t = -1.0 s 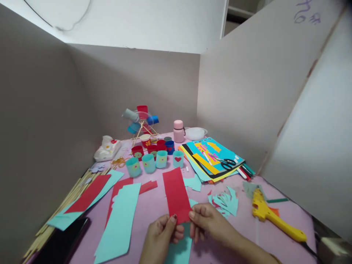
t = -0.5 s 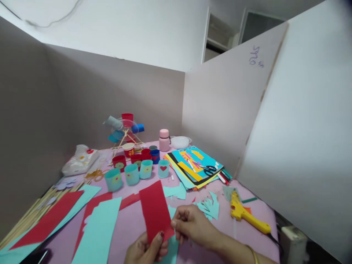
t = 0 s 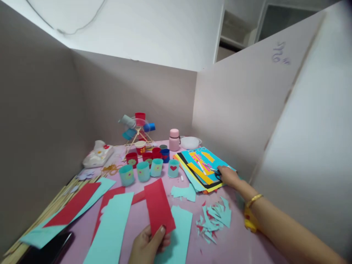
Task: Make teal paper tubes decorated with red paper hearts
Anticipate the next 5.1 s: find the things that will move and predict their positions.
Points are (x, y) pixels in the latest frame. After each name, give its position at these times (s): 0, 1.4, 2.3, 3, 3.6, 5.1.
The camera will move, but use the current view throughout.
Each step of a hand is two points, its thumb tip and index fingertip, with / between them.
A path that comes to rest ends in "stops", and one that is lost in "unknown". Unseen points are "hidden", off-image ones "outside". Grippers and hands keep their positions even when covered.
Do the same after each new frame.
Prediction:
red paper rectangle: (159, 207) (174, 214) (171, 210) (169, 209) (168, 205) (171, 208)
black-handled scissors: (216, 172) (182, 213) (184, 211) (180, 213) (184, 208) (188, 209)
left hand: (169, 223)/(167, 232) (173, 228)/(174, 240) (174, 228)/(176, 239) (176, 232)/(174, 227) (173, 229)/(170, 224) (174, 231)/(165, 229)
right hand: (214, 170)/(215, 167) (177, 232)/(183, 213) (176, 236)/(183, 214) (172, 238)/(178, 217) (175, 230)/(182, 211) (178, 229)/(187, 210)

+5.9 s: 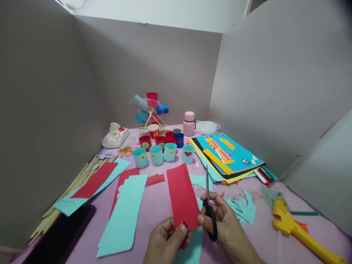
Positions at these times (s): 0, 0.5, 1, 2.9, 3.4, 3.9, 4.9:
red paper rectangle: (183, 197) (185, 197) (184, 195) (141, 195) (166, 196) (187, 204) (183, 203)
black-handled scissors: (209, 208) (211, 208) (208, 209) hidden (192, 237) (200, 243) (200, 243)
left hand: (192, 222)/(191, 233) (186, 218)/(184, 234) (182, 214)/(179, 228) (156, 206)/(158, 212) (176, 215)/(176, 223) unknown

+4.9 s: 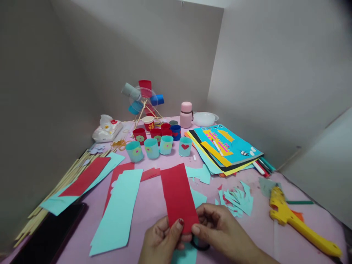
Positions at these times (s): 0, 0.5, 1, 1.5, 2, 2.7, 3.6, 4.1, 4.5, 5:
red paper rectangle: (179, 199) (180, 198) (181, 199) (181, 207) (187, 196) (186, 197) (180, 195) (180, 197) (192, 183) (188, 191)
left hand: (188, 217)/(191, 218) (187, 217)/(191, 216) (189, 219)/(193, 217) (196, 226)/(199, 237) (188, 220)/(191, 234) (181, 214)/(192, 222) (188, 220)/(190, 229) (188, 221)/(191, 230) (178, 213)/(178, 226) (183, 218)/(185, 238)
right hand: (190, 225)/(193, 228) (191, 222)/(198, 231) (192, 218)/(196, 227) (191, 221)/(198, 232) (194, 211)/(202, 222) (194, 214)/(202, 223) (191, 217)/(200, 234) (192, 217)/(197, 225) (201, 203)/(209, 215) (195, 210)/(204, 222)

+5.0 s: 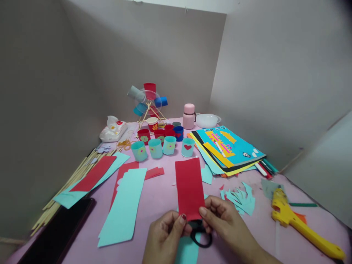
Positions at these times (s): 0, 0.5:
red paper rectangle: (190, 188) (166, 183)
left hand: (186, 214)/(187, 232) (178, 204)/(178, 211)
right hand: (197, 206)/(206, 218) (209, 190)/(209, 201)

